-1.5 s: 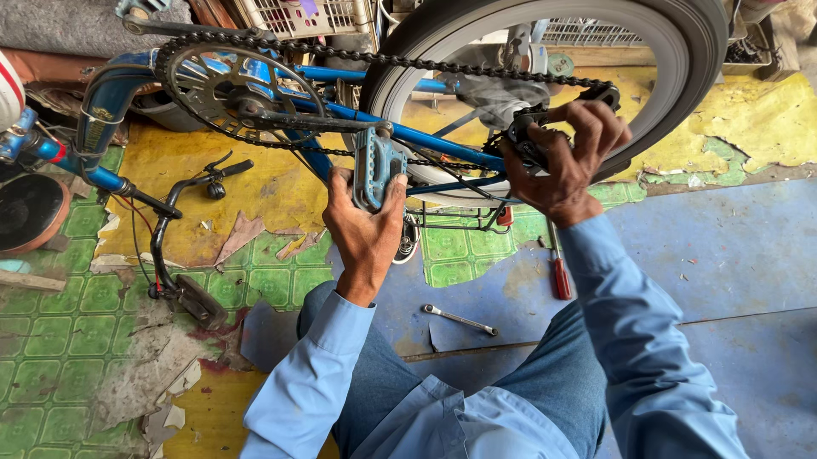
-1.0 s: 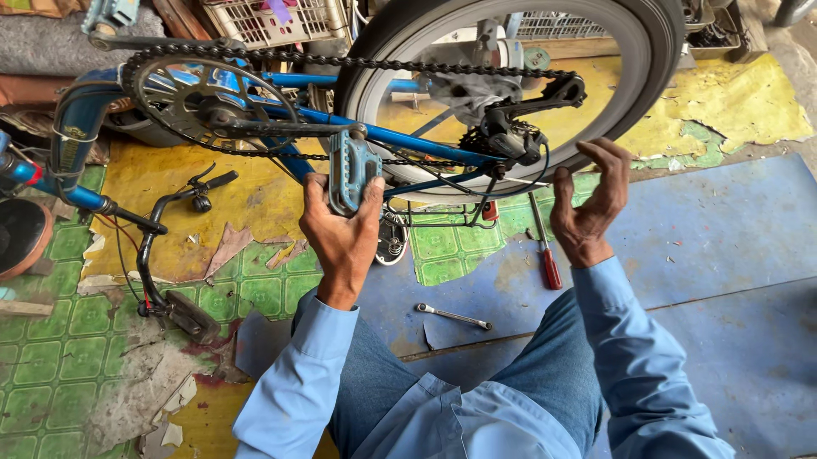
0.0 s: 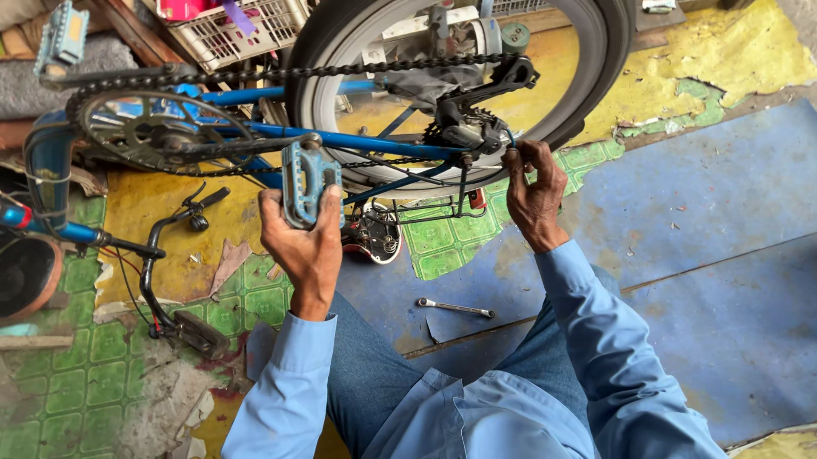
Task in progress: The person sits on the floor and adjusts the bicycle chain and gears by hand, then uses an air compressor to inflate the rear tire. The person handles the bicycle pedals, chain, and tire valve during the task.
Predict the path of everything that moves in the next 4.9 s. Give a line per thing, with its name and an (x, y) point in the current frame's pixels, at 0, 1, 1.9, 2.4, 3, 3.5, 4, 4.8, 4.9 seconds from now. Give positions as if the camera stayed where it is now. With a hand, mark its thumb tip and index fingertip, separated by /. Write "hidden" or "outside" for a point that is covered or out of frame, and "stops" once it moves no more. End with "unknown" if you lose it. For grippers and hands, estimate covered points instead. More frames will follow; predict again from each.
light blue bicycle pedal: (308, 182) (309, 184) (309, 184) (224, 243) (40, 103) (264, 233) outside (297, 162) (276, 149)
left hand: (334, 188)/(304, 200) (334, 189)/(305, 202) (333, 190)/(304, 201) (240, 242)/(224, 242) (57, 106)/(50, 116) (278, 235)/(262, 226) outside (315, 169)/(288, 182) (300, 155)/(270, 166)
right hand: (511, 151)/(514, 149) (509, 149)/(512, 150) (494, 155)/(505, 146) (469, 148)/(479, 131) (466, 149)/(474, 136) (467, 149)/(475, 141) (465, 149)/(474, 141) (449, 137)/(480, 143) (446, 138)/(478, 136)

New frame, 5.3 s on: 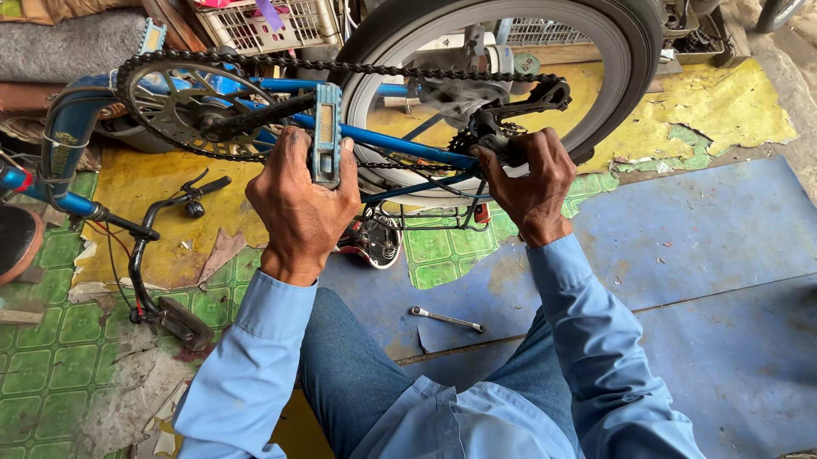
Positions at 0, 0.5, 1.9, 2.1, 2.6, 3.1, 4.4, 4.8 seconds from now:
light blue bicycle pedal: (327, 134) (326, 132) (330, 130) (342, 139) (268, 224) (45, 143) (76, 179) (139, 89)
left hand: (347, 142)/(320, 149) (346, 141)/(318, 143) (351, 139)/(316, 138) (356, 157)/(332, 147) (280, 229)/(264, 230) (24, 147)/(48, 139) (62, 178)/(57, 183) (141, 90)/(95, 67)
right hand: (479, 147)/(511, 150) (491, 164)/(542, 128) (520, 157)/(498, 130) (525, 161)/(499, 128) (522, 158)/(504, 132) (529, 167)/(505, 131) (525, 162)/(504, 138) (516, 155)/(510, 126)

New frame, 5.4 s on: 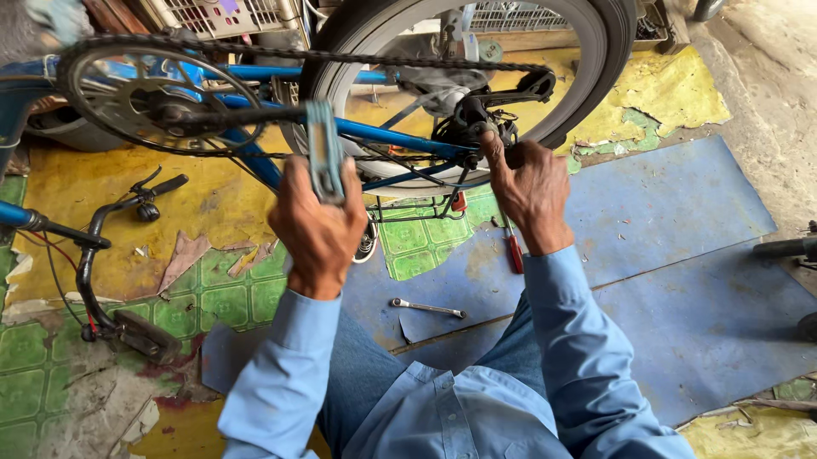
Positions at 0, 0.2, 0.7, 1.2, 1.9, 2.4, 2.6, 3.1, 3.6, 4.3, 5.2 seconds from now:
light blue bicycle pedal: (323, 152) (319, 196) (307, 206) (307, 204) (307, 204) (306, 206) (306, 205) (306, 205) (307, 206) (306, 207) (165, 229)
left hand: (350, 162)/(320, 177) (339, 200)/(314, 210) (324, 209)/(302, 220) (324, 208)/(302, 219) (325, 210)/(302, 220) (325, 211)/(302, 223) (325, 211)/(302, 223) (326, 210)/(300, 221) (326, 210)/(302, 222) (324, 212)/(301, 223) (175, 229)/(156, 239)
right hand: (484, 137)/(506, 164) (478, 133)/(502, 162) (486, 133)/(499, 156) (489, 139)/(491, 148) (493, 135)/(489, 149) (471, 168)/(462, 176) (473, 158)/(422, 168) (494, 148)/(420, 147) (483, 143)/(424, 142) (476, 135)/(429, 138) (474, 131)/(426, 135)

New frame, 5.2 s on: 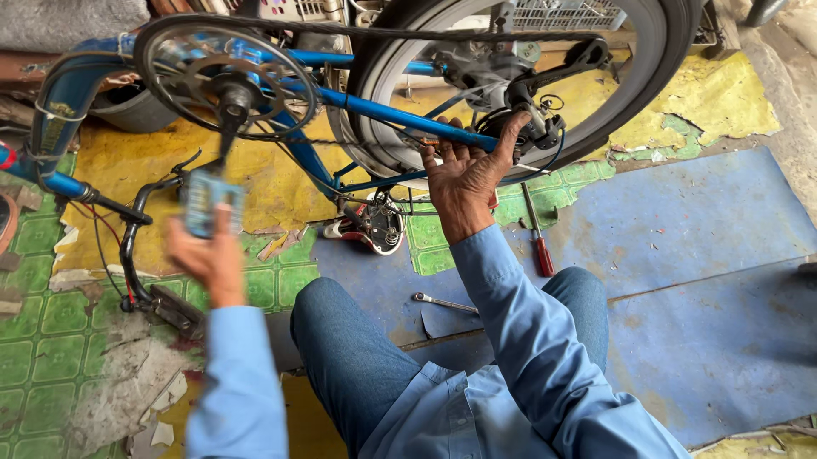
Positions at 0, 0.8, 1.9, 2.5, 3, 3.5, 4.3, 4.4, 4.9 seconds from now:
light blue bicycle pedal: (212, 205) (378, 117) (33, 76) (287, 208) (171, 197) (43, 67) (229, 207) (167, 197) (66, 35)
left hand: (221, 206)/(203, 215) (398, 135)/(366, 127) (2, 59)/(36, 66) (306, 205)/(286, 204) (179, 196)/(162, 207) (19, 45)/(28, 51) (245, 212)/(229, 214) (178, 200)/(153, 204) (36, 42)/(58, 68)

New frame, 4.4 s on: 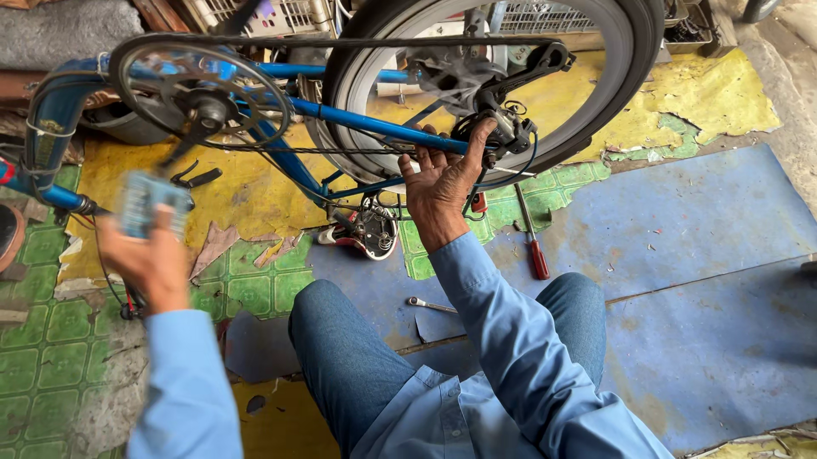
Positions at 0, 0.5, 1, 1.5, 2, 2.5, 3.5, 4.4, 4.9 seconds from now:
light blue bicycle pedal: (153, 207) (46, 55) (190, 45) (313, 202) (84, 186) (86, 45) (257, 213) (37, 150) (106, 47)
left hand: (164, 209)/(139, 213) (13, 63)/(39, 87) (211, 56)/(160, 54) (332, 208)/(311, 211) (94, 185)/(59, 197) (99, 56)/(73, 46) (272, 222)/(250, 223) (59, 172)/(45, 159) (109, 68)/(56, 48)

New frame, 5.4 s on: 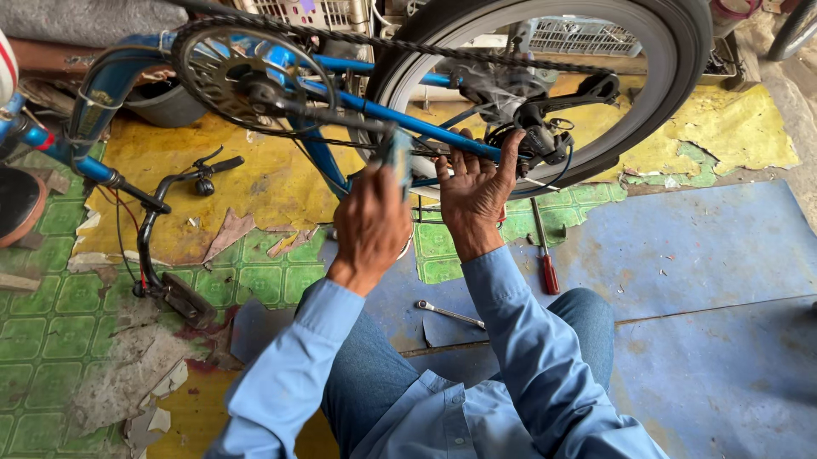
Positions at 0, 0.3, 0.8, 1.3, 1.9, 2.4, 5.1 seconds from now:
light blue bicycle pedal: (398, 162) (293, 202) (62, 63) (380, 167) (120, 143) (227, 99) hidden
black rear derailleur: (537, 134) (541, 135) (541, 137) (541, 137) (513, 114) hidden hidden
left hand: (404, 189)/(390, 171) (309, 212)/(290, 212) (43, 49)/(78, 65) (402, 188)/(382, 186) (86, 186)/(57, 168) (159, 330)/(166, 344) (153, 307)/(161, 300)
right hand: (522, 140)/(482, 134) (526, 143)/(481, 137) (527, 145)/(481, 139) (523, 143)/(483, 139) (523, 146)/(494, 146) (449, 195)/(441, 204) unknown

